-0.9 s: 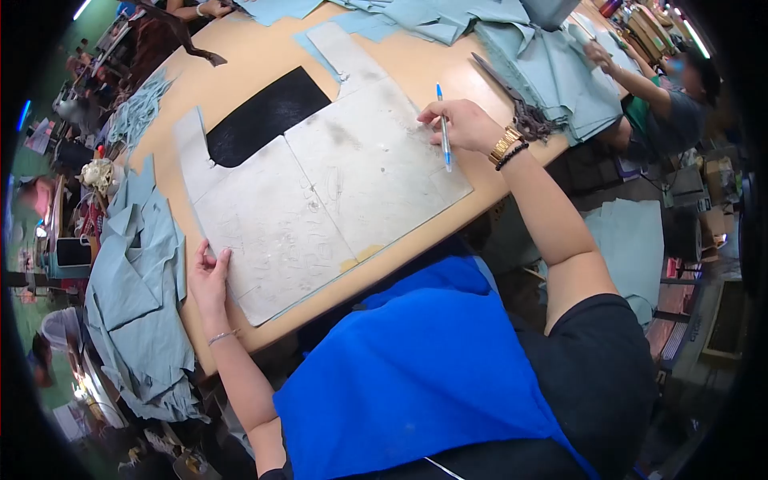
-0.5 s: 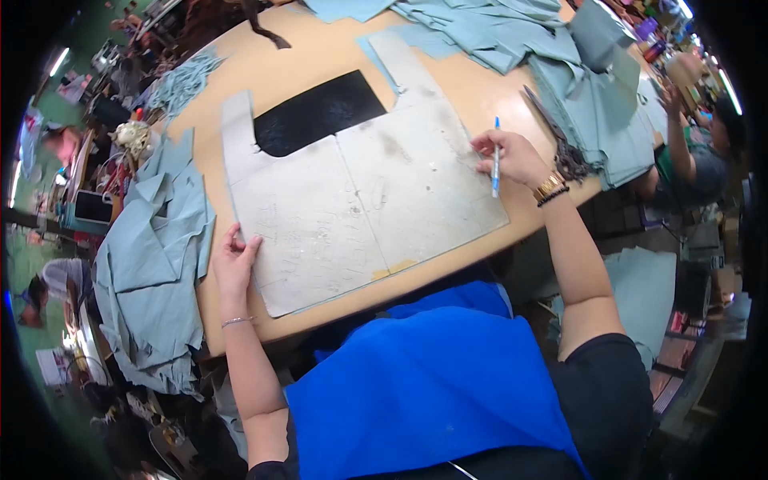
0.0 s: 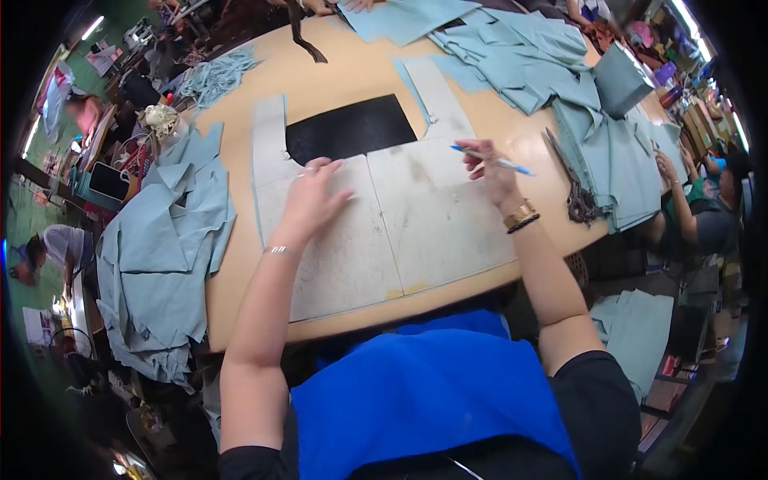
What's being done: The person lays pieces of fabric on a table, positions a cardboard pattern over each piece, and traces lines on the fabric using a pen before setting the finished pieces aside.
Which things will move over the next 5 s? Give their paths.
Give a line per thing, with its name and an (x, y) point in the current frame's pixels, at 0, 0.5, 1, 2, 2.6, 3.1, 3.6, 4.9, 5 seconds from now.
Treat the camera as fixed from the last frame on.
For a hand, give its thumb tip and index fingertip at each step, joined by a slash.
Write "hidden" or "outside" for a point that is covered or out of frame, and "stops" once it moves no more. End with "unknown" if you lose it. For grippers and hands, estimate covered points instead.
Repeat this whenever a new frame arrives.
blue ballpoint pen: (492, 160) (415, 142) (394, 146) (357, 126) (312, 139) (416, 110) (458, 115) (529, 188) (565, 194)
cardboard pattern: (382, 216) (382, 219) (382, 219) (382, 219) (382, 219) (382, 219) (382, 219) (398, 231) (422, 217)
left hand: (349, 194)/(338, 162) (360, 189)/(352, 159) (351, 194)/(337, 173) (335, 196)/(305, 174) (335, 195)/(298, 168) (335, 195)/(308, 173) (334, 195)/(307, 172) (299, 228)/(261, 208) (286, 222)/(248, 214)
right hand: (477, 141)/(458, 147) (388, 150)/(387, 147) (372, 154)/(376, 155) (332, 133)/(332, 133) (294, 157)/(298, 155) (390, 116)/(389, 117) (436, 120)/(439, 122) (500, 175)/(504, 159) (532, 169)/(539, 153)

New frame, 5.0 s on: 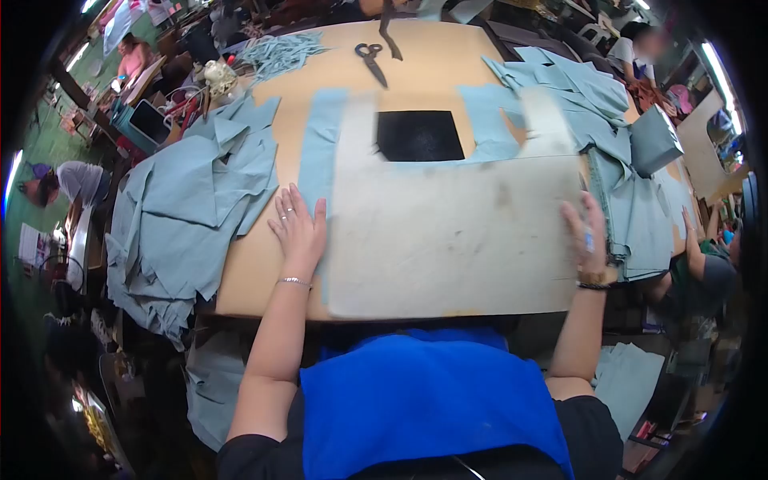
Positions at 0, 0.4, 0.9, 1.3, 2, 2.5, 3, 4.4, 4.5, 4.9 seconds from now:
blue ballpoint pen: (588, 233) (630, 225) (502, 202) (503, 202) (500, 204) (499, 203) (500, 201) (500, 201) (500, 202) (513, 202)
cardboard pattern: (454, 230) (568, 162) (569, 169) stops
light blue fabric piece: (319, 168) (408, 223) (143, 381) (143, 400) (255, 382) stops
light blue fabric piece: (184, 196) (184, 196) (184, 196) (184, 196) (184, 196) (153, 190) (176, 182) (210, 169) (211, 169) (236, 126)
left hand: (328, 204)/(290, 188) (319, 200)/(311, 203) (88, 420)/(90, 401) (76, 390)/(73, 375) (169, 387)/(161, 392) (173, 150)/(175, 150) (214, 180)/(186, 153) (225, 200)/(220, 185) (220, 190)/(217, 180) (182, 87)/(181, 87)
right hand: (564, 204)/(572, 192) (640, 208)/(645, 194) (485, 198)/(488, 179) (486, 197)/(488, 180) (487, 200)/(490, 181) (487, 198)/(491, 183) (487, 196)/(492, 181) (488, 194)/(493, 181) (488, 194)/(494, 182) (499, 185)/(497, 179)

